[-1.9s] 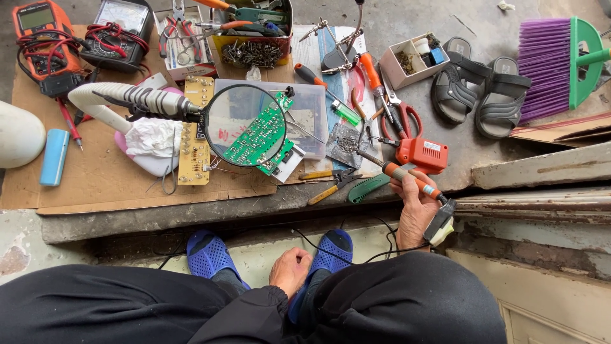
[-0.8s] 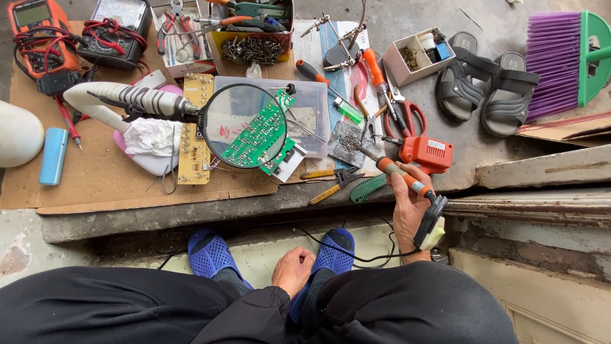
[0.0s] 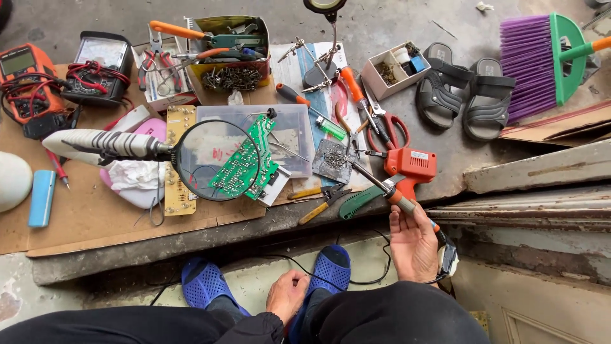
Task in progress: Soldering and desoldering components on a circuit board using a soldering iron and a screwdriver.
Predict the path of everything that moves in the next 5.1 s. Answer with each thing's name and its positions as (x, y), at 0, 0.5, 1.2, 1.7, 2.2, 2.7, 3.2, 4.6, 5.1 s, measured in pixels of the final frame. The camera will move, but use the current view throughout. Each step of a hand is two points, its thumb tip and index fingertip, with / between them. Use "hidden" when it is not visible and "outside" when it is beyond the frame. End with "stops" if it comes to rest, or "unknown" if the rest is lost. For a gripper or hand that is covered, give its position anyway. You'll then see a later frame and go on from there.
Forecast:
orange and grey soldering iron: (402, 201) (405, 201) (369, 201) (361, 207) (343, 219) (359, 210) (352, 218) (341, 218) (329, 216)
left hand: (305, 277)/(306, 283) (305, 278)/(306, 283) (306, 277)/(306, 282) (307, 278)/(307, 283) (305, 253)/(310, 257) (309, 265)/(310, 270) (330, 219)/(343, 224) (339, 219)/(345, 220) (331, 217)/(331, 219)
right hand: (418, 209)/(413, 202) (419, 211)/(418, 202) (365, 215)/(366, 198) (356, 225)/(355, 206) (342, 237)/(337, 220) (353, 230)/(357, 210) (349, 243)/(344, 230) (339, 238)/(333, 223) (377, 224)/(379, 218)

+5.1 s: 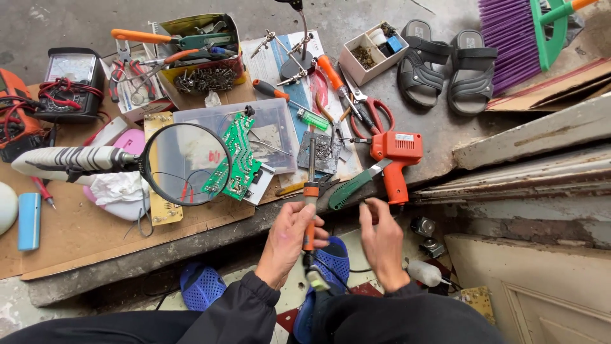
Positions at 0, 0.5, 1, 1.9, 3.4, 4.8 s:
orange and grey soldering iron: (310, 205) (296, 242) (302, 239) (309, 236) stops
green utility knife: (355, 185) (369, 197) (374, 223) (368, 211) (357, 210) (354, 211)
left hand: (311, 206)/(313, 209) (299, 251)/(288, 245) (305, 245)/(301, 238) (313, 242)/(307, 232) (314, 244)/(308, 240) (313, 246)/(307, 241)
right hand: (362, 209)/(364, 203) (366, 189)/(375, 202) (379, 209)/(359, 216) (366, 206)/(359, 206) (354, 215)/(355, 200) (353, 216)/(353, 202)

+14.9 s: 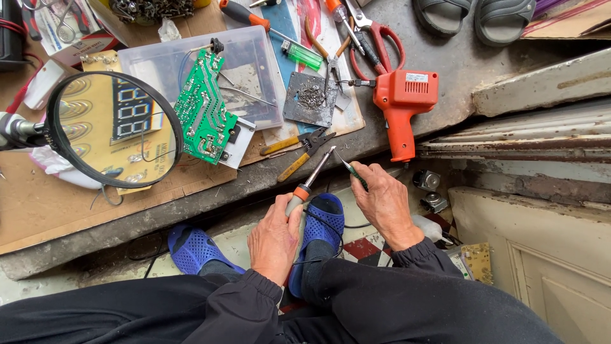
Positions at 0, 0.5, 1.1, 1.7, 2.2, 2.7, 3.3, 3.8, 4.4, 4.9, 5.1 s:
orange and grey soldering iron: (294, 204) (294, 203) (294, 204) (296, 204) (296, 203) (314, 158) outside outside (375, 8) (404, 21) (395, 102)
green utility knife: (355, 174) (354, 172) (354, 173) (353, 174) (361, 171) (367, 157) (363, 153) (364, 156) (364, 140) (371, 163) hidden
left hand: (298, 209)/(293, 201) (298, 208)/(293, 200) (298, 209)/(293, 200) (300, 211)/(293, 203) (301, 209)/(295, 203) (317, 155)/(311, 186) outside outside outside (406, 4)/(421, 31) (396, 91)/(426, 119)
right hand: (354, 177)/(350, 168) (355, 177)/(351, 167) (353, 178)/(351, 168) (344, 176)/(340, 173) (356, 175)/(353, 171) (359, 167)/(372, 141) (357, 167)/(363, 145) (357, 169)/(361, 148) (357, 156)/(368, 126) (422, 127)/(430, 106) (425, 144)/(440, 102)

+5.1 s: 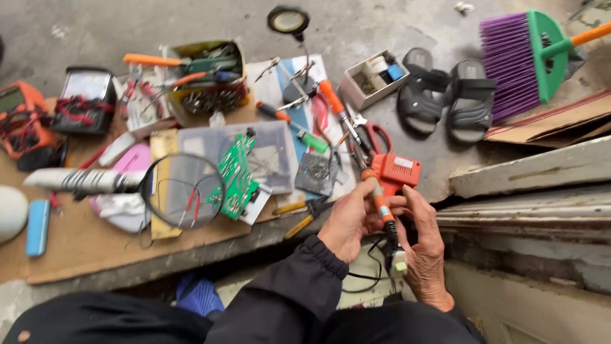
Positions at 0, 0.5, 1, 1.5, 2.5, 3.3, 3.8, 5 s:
orange and grey soldering iron: (375, 189) (350, 232) (349, 203) (350, 200) (351, 201) (343, 209) (349, 212) (369, 211)
left hand: (376, 182)/(398, 203) (347, 223)/(359, 228) (267, 230)/(265, 220) (266, 211)/(270, 225) (270, 211)/(267, 211) (273, 209)/(274, 224) (273, 211)/(272, 216) (312, 189)/(315, 185)
right hand: (400, 221)/(407, 191) (344, 243)/(352, 223) (347, 205)/(352, 194) (352, 201)/(356, 191) (351, 202)/(356, 191) (342, 211)/(346, 197) (347, 214)/(351, 201) (371, 214)/(375, 203)

